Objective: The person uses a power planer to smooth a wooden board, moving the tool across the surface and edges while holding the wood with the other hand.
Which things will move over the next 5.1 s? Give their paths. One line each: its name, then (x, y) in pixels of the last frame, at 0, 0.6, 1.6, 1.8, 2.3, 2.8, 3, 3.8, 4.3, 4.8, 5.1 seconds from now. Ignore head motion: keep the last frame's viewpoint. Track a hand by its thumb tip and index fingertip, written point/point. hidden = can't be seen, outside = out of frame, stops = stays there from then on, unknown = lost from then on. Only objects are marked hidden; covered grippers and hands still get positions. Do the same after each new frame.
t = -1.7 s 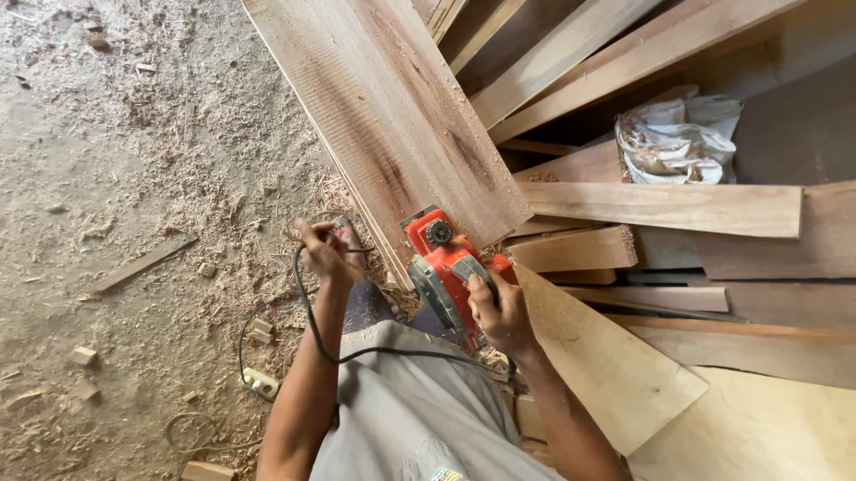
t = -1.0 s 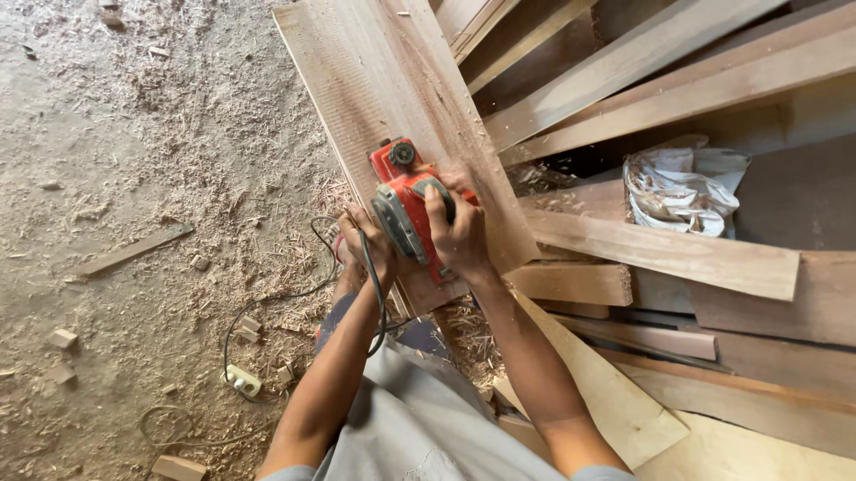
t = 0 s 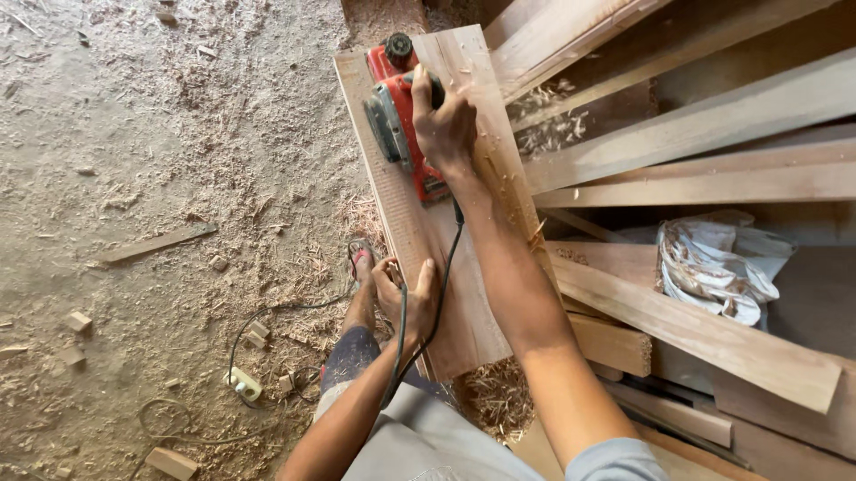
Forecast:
red electric planer: (408, 118) (378, 40) (494, 410) (490, 397) (459, 344) (430, 271) (408, 235) (350, 100) (361, 73) (567, 388) (613, 470)
black power cord: (399, 354) (430, 330) (356, 439) (364, 445) (377, 431) (383, 431) (389, 420) (360, 369) (373, 377) (390, 366) (369, 346)
left hand: (428, 262)/(395, 261) (404, 272)/(394, 271) (365, 297)/(381, 305) (367, 308)/(386, 315) (374, 309)/(386, 312) (400, 310)/(398, 303) (418, 324)/(397, 290) (416, 326)/(390, 284) (390, 321)/(385, 298) (317, 338)/(311, 330) (328, 353)/(326, 347)
right hand: (418, 73)/(417, 98) outside/(384, 8) (524, 429)/(504, 433) (516, 408)/(499, 414) (479, 344)/(466, 353) (445, 247)/(435, 255) (424, 209)/(415, 216) (354, 45)/(351, 70) (379, 57)/(375, 64) (601, 418)/(589, 404) (636, 480)/(623, 474)

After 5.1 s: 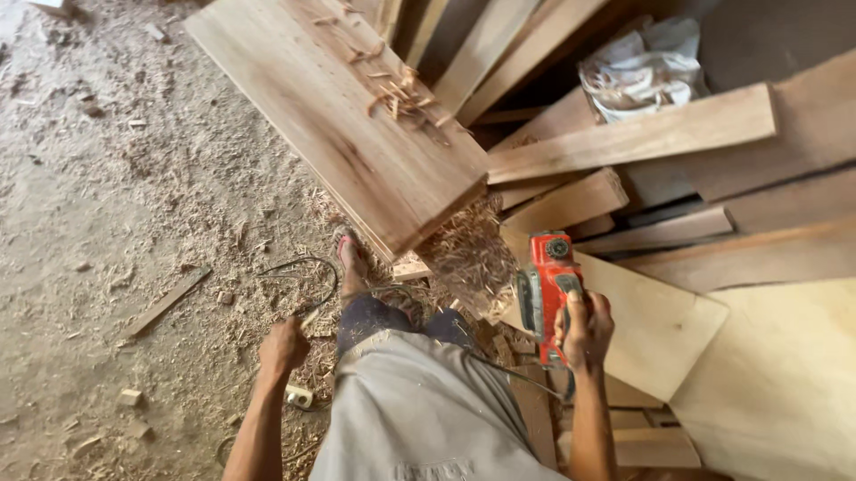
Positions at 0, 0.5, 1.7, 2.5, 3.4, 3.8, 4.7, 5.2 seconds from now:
red electric planer: (554, 297) (507, 299) (509, 272) (522, 291) (526, 283) (527, 260) (502, 258) (504, 299)
wide wooden board with dark streaks: (345, 114) (349, 123) (316, 153) (351, 134) (333, 179) (291, 94) outside outside
black power cord: (321, 301) (306, 241) stops
left hand: (300, 327)/(299, 324) (423, 252)/(406, 227) (356, 266)/(327, 262) (373, 297)/(355, 315) (319, 281)/(343, 303) (278, 189)/(301, 208) (163, 54)/(169, 57) (341, 242)/(344, 255)
right hand: (573, 293)/(568, 297) (523, 289)/(519, 300) (525, 256)/(524, 272) (532, 271)/(532, 288) (536, 264)/(539, 283) (535, 234)/(530, 250) (514, 240)/(503, 255) (525, 294)/(514, 309)

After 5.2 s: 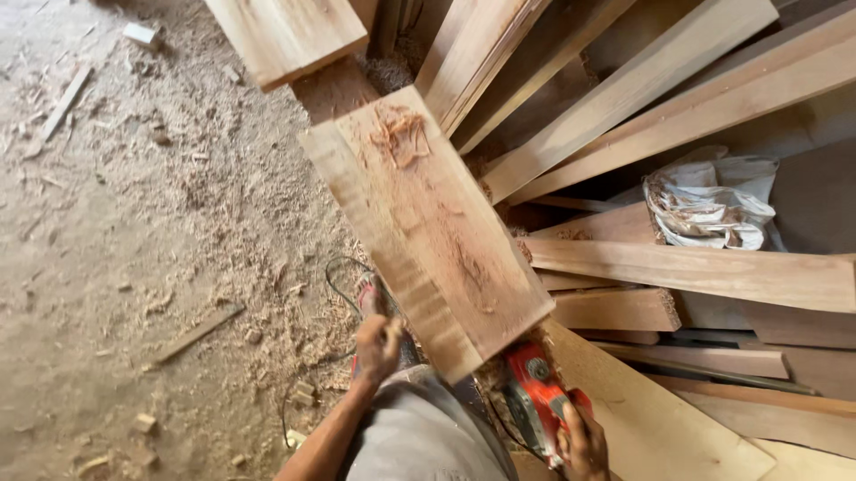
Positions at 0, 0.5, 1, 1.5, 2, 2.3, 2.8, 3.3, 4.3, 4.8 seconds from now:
red electric planer: (546, 404) (540, 432) (515, 434) (458, 418) (347, 266) (291, 183) (319, 199) (480, 402) (319, 137) (482, 364)
black power cord: (332, 274) (436, 379) (395, 417) (364, 463) (376, 437) (387, 400) (356, 430) (389, 429) (423, 360) (410, 372)
left hand: (392, 320)/(392, 332) (481, 473)/(489, 450) (371, 390)/(370, 395) (299, 391)/(320, 388) (403, 346)/(394, 357) (409, 351)/(390, 354) (334, 352)/(350, 362) (356, 326)/(368, 323) (380, 310)/(373, 300) (356, 264)/(350, 257)
right hand: (570, 405)/(554, 417) (588, 417)/(564, 424) (538, 447)/(525, 450) (475, 417)/(471, 429) (348, 240)/(350, 248) (284, 148)/(289, 162) (326, 189)/(320, 180) (503, 420)/(494, 434) (319, 109)/(318, 129) (509, 376)/(496, 386)

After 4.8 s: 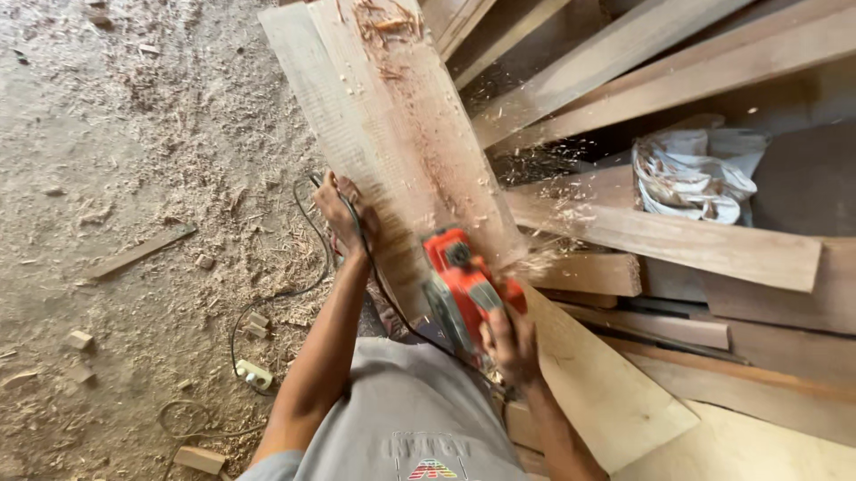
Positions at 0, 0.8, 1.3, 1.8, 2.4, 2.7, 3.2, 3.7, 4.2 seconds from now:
red electric planer: (468, 294) (353, 42) (391, 92) (543, 338) (458, 157) (389, 7) (452, 134) (551, 280) (452, 71)
black power cord: (388, 301) (370, 285) (375, 292) (419, 299) (381, 271) (402, 279) (374, 294) (409, 298) (394, 290)
right hand: (496, 307)/(480, 316) outside/(346, 16) (409, 71)/(395, 66) (579, 353)/(552, 355) (476, 141)/(458, 154) outside (474, 126)/(453, 129) (584, 295)/(564, 306) (464, 41)/(450, 70)

